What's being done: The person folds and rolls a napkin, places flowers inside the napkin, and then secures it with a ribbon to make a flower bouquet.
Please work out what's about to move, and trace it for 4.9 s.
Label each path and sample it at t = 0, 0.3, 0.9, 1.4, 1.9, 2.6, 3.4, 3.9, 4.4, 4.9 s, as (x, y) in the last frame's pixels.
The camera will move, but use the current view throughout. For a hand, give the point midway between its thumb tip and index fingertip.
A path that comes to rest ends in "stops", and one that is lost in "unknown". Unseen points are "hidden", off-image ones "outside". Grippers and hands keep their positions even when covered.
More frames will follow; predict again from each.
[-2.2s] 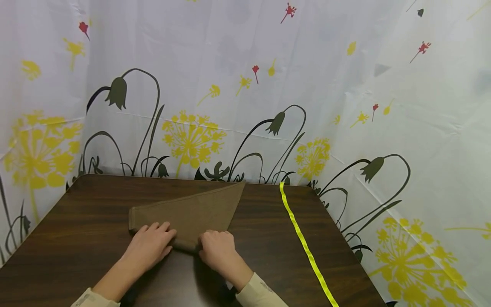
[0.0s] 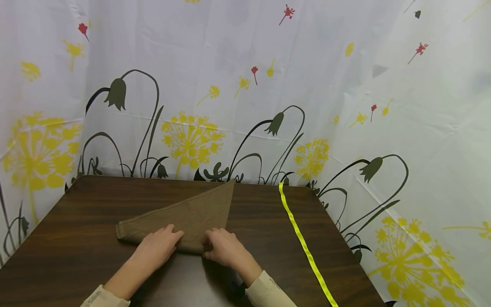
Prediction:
brown cloth napkin: (189, 219) (188, 220) (188, 224) (187, 226) stops
left hand: (172, 241) (171, 245) (173, 249) (174, 253) (175, 252) (178, 250) (178, 253) (181, 250) stops
right hand: (196, 248) (196, 249) (199, 251) (201, 254) (203, 253) (203, 249) (203, 249) stops

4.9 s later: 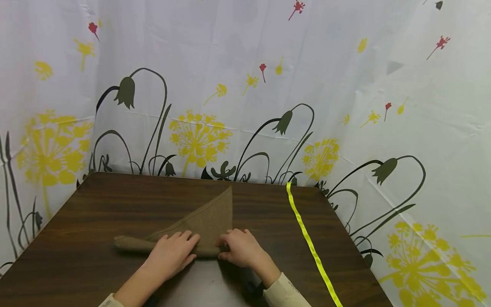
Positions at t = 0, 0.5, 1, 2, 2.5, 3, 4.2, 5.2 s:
brown cloth napkin: (195, 227) (195, 228) (196, 228) (200, 231) (201, 235) (203, 236) (205, 242) (206, 241)

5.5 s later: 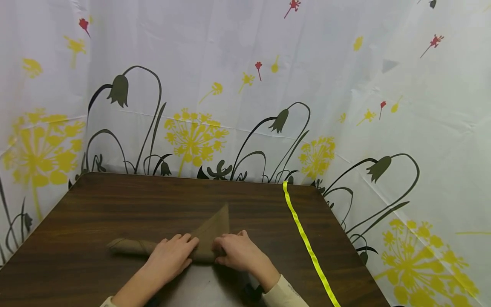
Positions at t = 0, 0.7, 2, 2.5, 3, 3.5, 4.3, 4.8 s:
brown cloth napkin: (203, 244) (201, 247) (204, 251) stops

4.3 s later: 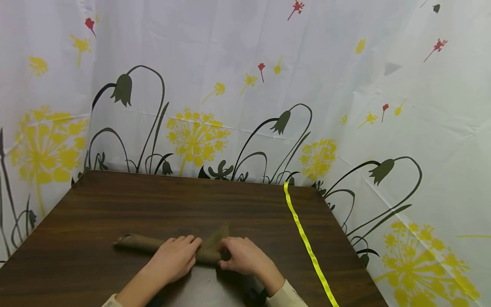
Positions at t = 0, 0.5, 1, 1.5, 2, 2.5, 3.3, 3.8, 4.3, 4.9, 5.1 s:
brown cloth napkin: (203, 254) (204, 254) (161, 243) (164, 240) (166, 237) (167, 234) (166, 229) (168, 227) (172, 223) stops
left hand: (191, 252) (191, 255) (193, 249) (194, 246) (195, 244) (195, 240) (195, 231) (196, 227) (198, 226) (199, 225) (195, 225)
right hand: (210, 256) (209, 255) (212, 254) (212, 250) (213, 245) (216, 241) (217, 236) (216, 232) (217, 230) (217, 227) (217, 225)

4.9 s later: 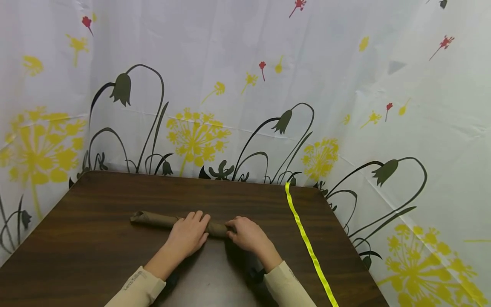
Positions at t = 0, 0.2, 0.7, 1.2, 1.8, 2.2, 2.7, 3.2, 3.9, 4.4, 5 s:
brown cloth napkin: (172, 223) (171, 221) (181, 223) (193, 221) (204, 223) (209, 222) (212, 225) stops
left hand: (199, 227) (195, 227) (163, 223) (172, 213) (190, 204) (199, 202) (206, 201) (201, 197) (202, 208) (196, 206) (196, 213)
right hand: (217, 229) (218, 226) (217, 226) (220, 237) (214, 244) (204, 245) (197, 253) (198, 254) (200, 254) (253, 227) (292, 237)

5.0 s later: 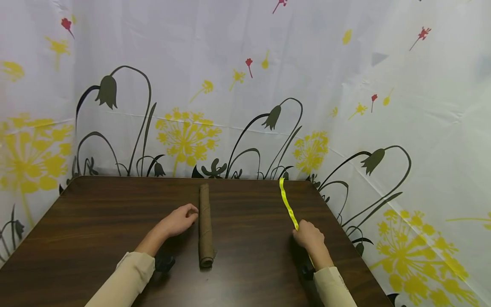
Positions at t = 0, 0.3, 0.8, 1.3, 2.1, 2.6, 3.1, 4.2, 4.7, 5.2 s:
yellow ribbon: (296, 226) (295, 228) (291, 221) (284, 192) (215, 195) (212, 185) (203, 178) stops
left hand: (190, 212) (186, 209) (185, 208) (195, 209) (209, 185) (185, 184) (175, 176) (178, 183) stops
right hand: (287, 230) (289, 234) (288, 221) (273, 204) (205, 186) (221, 184) (218, 181) (217, 188) stops

